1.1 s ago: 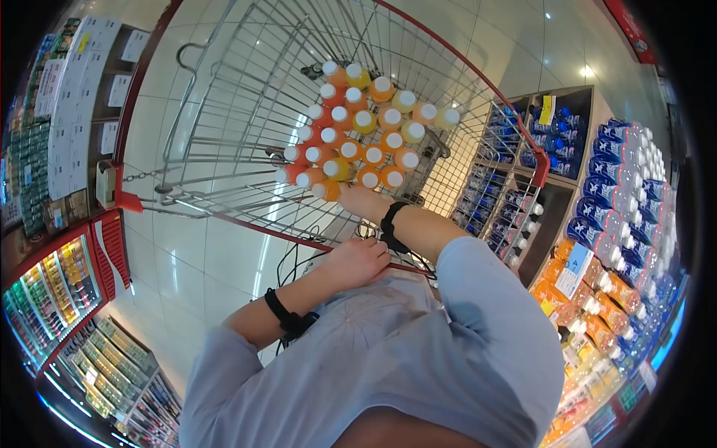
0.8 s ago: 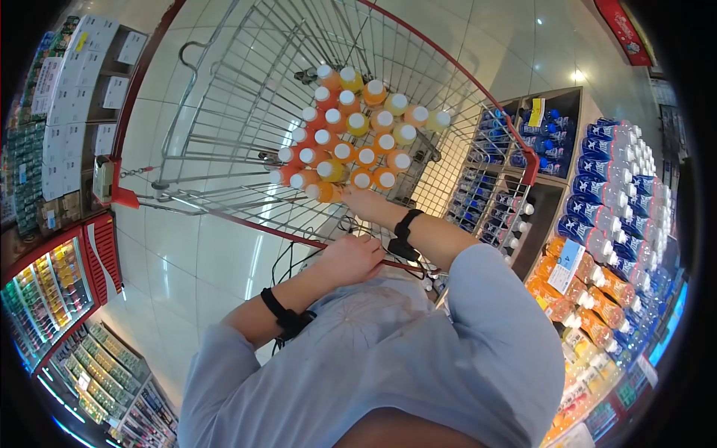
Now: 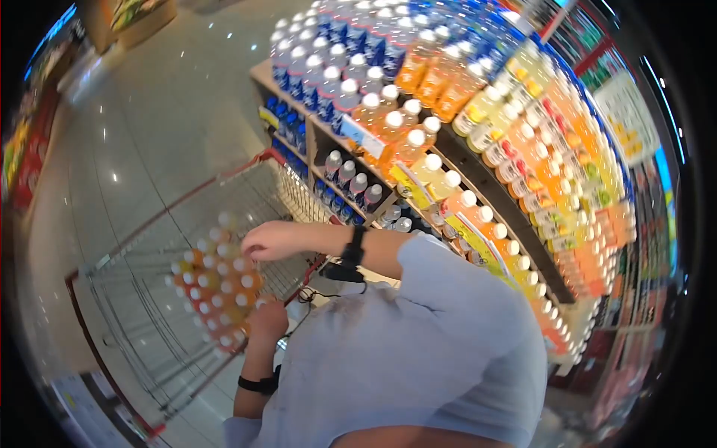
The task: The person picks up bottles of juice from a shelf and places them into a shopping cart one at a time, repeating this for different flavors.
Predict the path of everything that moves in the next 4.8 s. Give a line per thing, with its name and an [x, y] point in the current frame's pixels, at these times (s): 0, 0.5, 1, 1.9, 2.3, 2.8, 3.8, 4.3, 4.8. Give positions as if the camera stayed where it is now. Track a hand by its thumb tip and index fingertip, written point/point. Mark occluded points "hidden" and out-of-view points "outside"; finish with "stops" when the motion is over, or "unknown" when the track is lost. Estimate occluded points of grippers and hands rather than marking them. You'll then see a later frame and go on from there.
orange drink bottle with white cap: [425, 134] [430, 136] [486, 118] [264, 299] [263, 304] [263, 304] [263, 304] [263, 304] hidden
orange drink bottle with white cap: [407, 116] [407, 116] [407, 116] [407, 116] [407, 116] [403, 115] [262, 247] [255, 265] hidden
left hand: [279, 311]/[278, 312] [302, 293]/[296, 295] [304, 293]/[299, 296] [285, 315]/[279, 297] [283, 309]/[282, 304] [287, 306]/[282, 302] [286, 312]/[279, 299] [284, 310]/[283, 305] [283, 310]/[282, 306]
right hand: [257, 258]/[250, 255] [430, 136]/[425, 117] [495, 109]/[496, 98] [273, 293]/[273, 288] [259, 264]/[249, 252] [402, 113]/[398, 98] [260, 246]/[259, 239] [253, 267]/[245, 260] [381, 92]/[381, 77]

